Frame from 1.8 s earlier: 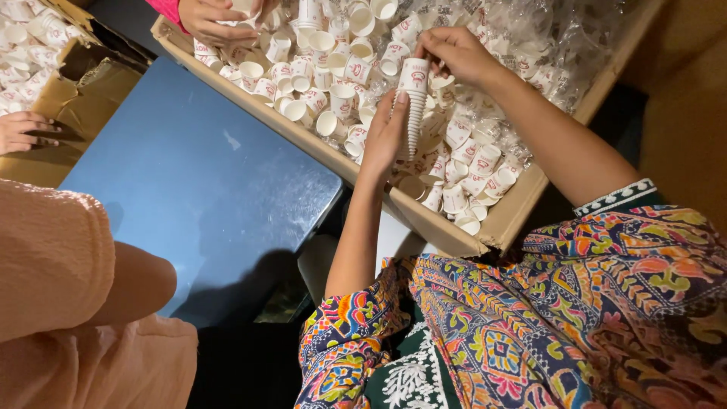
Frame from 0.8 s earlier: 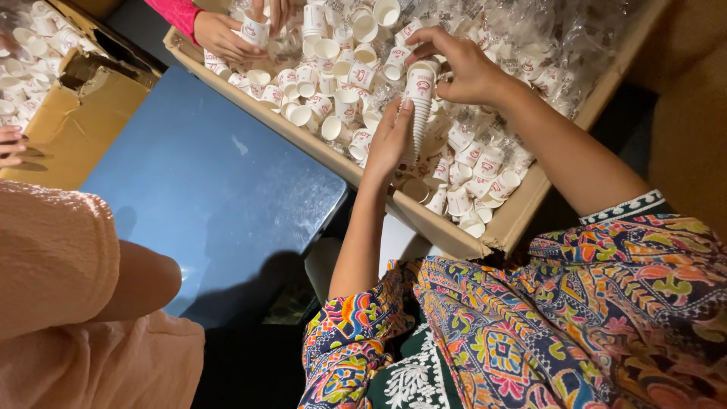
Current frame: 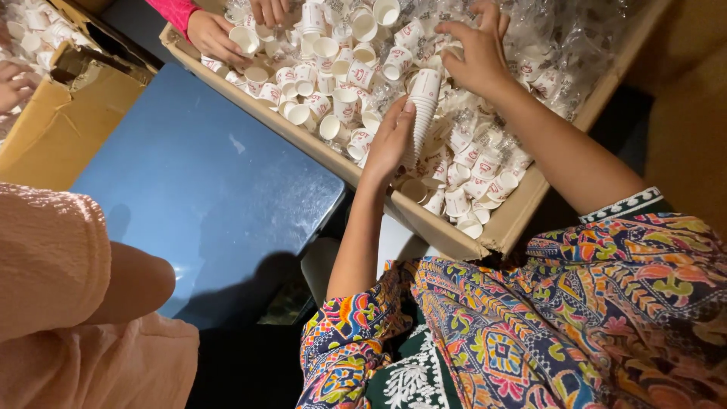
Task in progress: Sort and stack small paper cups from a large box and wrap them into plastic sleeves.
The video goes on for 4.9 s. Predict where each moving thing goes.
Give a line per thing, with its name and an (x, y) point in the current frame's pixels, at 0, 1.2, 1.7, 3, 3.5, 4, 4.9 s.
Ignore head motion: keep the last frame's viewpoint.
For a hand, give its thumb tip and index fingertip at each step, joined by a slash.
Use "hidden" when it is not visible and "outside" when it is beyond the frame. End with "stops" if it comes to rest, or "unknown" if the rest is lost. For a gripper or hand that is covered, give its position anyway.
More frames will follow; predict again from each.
tall stack of paper cups: (423, 109) (411, 105) (416, 104) (430, 102) (427, 98) (423, 96) (376, 96)
left hand: (410, 105)/(413, 96) (396, 101)/(401, 86) (401, 99)/(409, 82) (417, 105)/(431, 111) (414, 105)/(426, 104) (411, 102)/(420, 105) (375, 105)/(369, 76)
right hand: (449, 53)/(443, 28) (491, 11)/(495, 6) (439, 52)/(431, 49) (424, 85)/(414, 49) (438, 49)/(435, 37) (445, 35)/(440, 31) (440, 29)/(442, 28)

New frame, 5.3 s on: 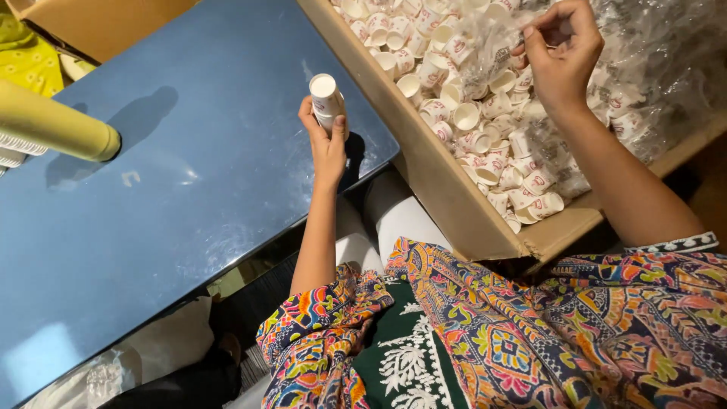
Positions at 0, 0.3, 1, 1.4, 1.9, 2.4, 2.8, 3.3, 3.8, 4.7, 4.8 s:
tall stack of paper cups: (327, 105) (327, 111) (309, 115) (309, 115) (309, 115) (309, 115) (309, 115) (327, 112) (298, 85) (269, 102) (276, 97)
clear plastic sleeve: (500, 51) (442, 60) (406, 144) (401, 101) (345, 59) (343, 92) (343, 87) (352, 100) (324, 85) (322, 103) (330, 96)
left hand: (339, 115)/(314, 95) (343, 122)/(313, 106) (347, 126)/(347, 115) (340, 120)/(345, 119) (279, 88)/(298, 100) (297, 100)/(313, 111) (319, 119)/(322, 129) (328, 122)/(323, 133) (290, 120)/(303, 114) (314, 113)/(305, 111) (315, 115)/(307, 115)
right hand: (531, 28)/(538, 23) (466, 38)/(444, 21) (386, 111)/(390, 100) (376, 87)/(366, 84) (338, 75)/(332, 76) (337, 92)/(340, 92) (358, 109)/(361, 111) (360, 120)/(355, 119) (336, 118)/(336, 120) (325, 100)/(320, 96) (320, 117)/(314, 110)

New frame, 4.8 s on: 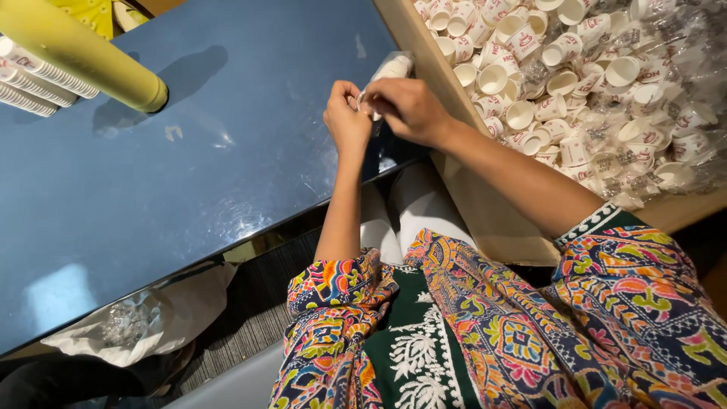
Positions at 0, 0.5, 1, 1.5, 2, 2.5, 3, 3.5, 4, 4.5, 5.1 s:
tall stack of paper cups: (389, 77) (394, 86) (386, 97) (386, 119) (380, 103) (384, 104) (381, 108) (286, 87) (222, 92) stops
clear plastic sleeve: (386, 80) (387, 92) (370, 105) (372, 122) (377, 105) (379, 105) (379, 109) (285, 85) (220, 88) stops
short stack of paper cups: hidden hidden hidden hidden hidden hidden hidden hidden hidden (565, 88) (514, 93)
left hand: (365, 97)/(356, 95) (364, 103)/(352, 102) (353, 111)/(340, 98) (365, 135)/(359, 97) (358, 111)/(357, 94) (364, 116)/(349, 92) (362, 134)/(327, 91) (303, 89)/(255, 72) (245, 85)/(195, 84) (521, 70)/(487, 29) (507, 76)/(512, 81)
right hand: (375, 100)/(370, 92) (363, 152)/(355, 145) (399, 113)/(381, 85) (396, 138)/(370, 114) (393, 131)/(377, 98) (401, 117)/(375, 90) (394, 109)/(365, 100) (413, 78)/(387, 58) (562, 78)/(562, 37) (553, 111)/(568, 76) (553, 73)/(546, 71)

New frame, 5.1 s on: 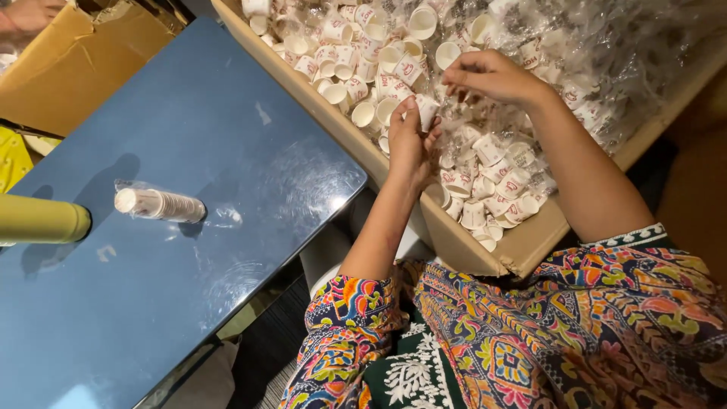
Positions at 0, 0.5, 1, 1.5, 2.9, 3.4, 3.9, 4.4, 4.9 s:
short stack of paper cups: (424, 111) (432, 112) (429, 113) (416, 112) (392, 104) (404, 107) (420, 107) stops
white paper cup with red print: hidden hidden (453, 74) (431, 92) hidden hidden hidden hidden hidden
left hand: (409, 101)/(418, 101) (423, 103)/(425, 101) (424, 103)/(425, 103) (414, 102)/(413, 104) (382, 110)/(375, 96) (394, 110)/(391, 98) (408, 106)/(410, 95) stops
right hand: (446, 87)/(441, 86) (458, 114)/(458, 102) (460, 92)/(446, 54) (449, 113)/(419, 67) (425, 136)/(411, 101) (500, 82)/(496, 73) (448, 103)/(445, 73) (446, 121)/(438, 90) (459, 59)/(455, 50)

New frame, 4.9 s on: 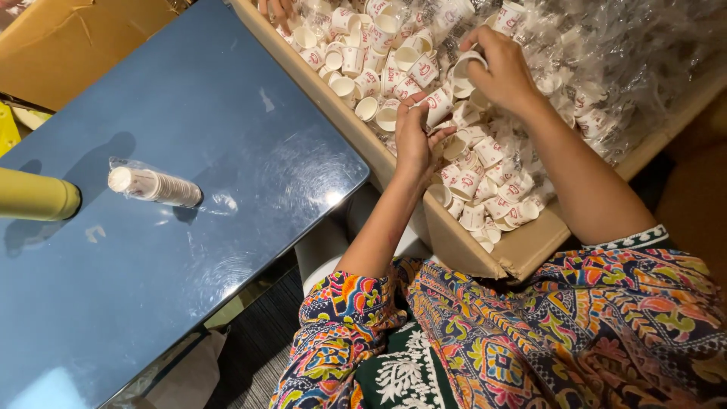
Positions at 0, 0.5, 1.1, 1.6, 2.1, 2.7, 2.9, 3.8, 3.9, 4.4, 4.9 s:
short stack of paper cups: (434, 108) (435, 107) (431, 106) (427, 104) (418, 100) (434, 108) (435, 101) (438, 99) stops
white paper cup with red print: (468, 72) (442, 100) hidden hidden hidden hidden hidden hidden hidden hidden hidden
white paper cup with red print: hidden hidden hidden hidden (448, 117) (449, 95) (446, 92) hidden hidden hidden hidden
left hand: (420, 106)/(422, 93) (419, 98)/(420, 93) (412, 95)/(421, 93) (409, 95)/(413, 96) (406, 97)/(404, 91) (408, 95)/(412, 92) (431, 89)/(428, 92) (429, 96)/(430, 96) (431, 96)/(429, 96) stops
right hand: (472, 58)/(468, 49) (438, 92)/(430, 88) (466, 132)/(457, 113) (442, 88)/(447, 73) (450, 136)/(432, 113) (454, 100)/(440, 91) (453, 103)/(436, 89) (463, 87)/(469, 84) (459, 88)/(461, 80) (460, 88)/(455, 77) (455, 116)/(450, 104)

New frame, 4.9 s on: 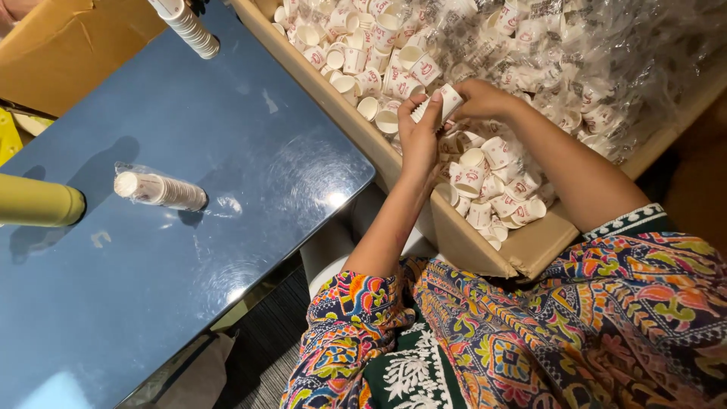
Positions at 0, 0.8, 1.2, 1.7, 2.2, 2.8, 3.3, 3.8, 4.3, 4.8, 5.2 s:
short stack of paper cups: (440, 105) (438, 104) (440, 105) (440, 109) (426, 100) (424, 100) (425, 101) (418, 98) (426, 98) stops
white paper cup with red print: hidden (464, 73) (472, 62) (453, 84) (433, 91) hidden hidden hidden hidden hidden hidden
white paper cup with red print: hidden hidden hidden hidden hidden (455, 65) (437, 60) hidden hidden hidden hidden
left hand: (433, 97)/(423, 96) (433, 95)/(427, 92) (429, 96)/(426, 90) (424, 88)/(427, 87) (418, 92)/(410, 89) (414, 94)/(406, 90) (413, 92)/(407, 88) (406, 91)/(400, 87) (418, 91)/(413, 86) (435, 90)/(424, 75) (428, 90)/(420, 82)
right hand: (454, 119)/(449, 107) (474, 60)/(454, 61) (474, 47)/(452, 53) (458, 43)/(445, 66) (445, 66)/(441, 77) (461, 107)/(451, 87) (474, 99)/(451, 87) (444, 91)/(447, 90) (445, 76)/(456, 73) (462, 53)/(454, 58) (447, 107)/(449, 97)

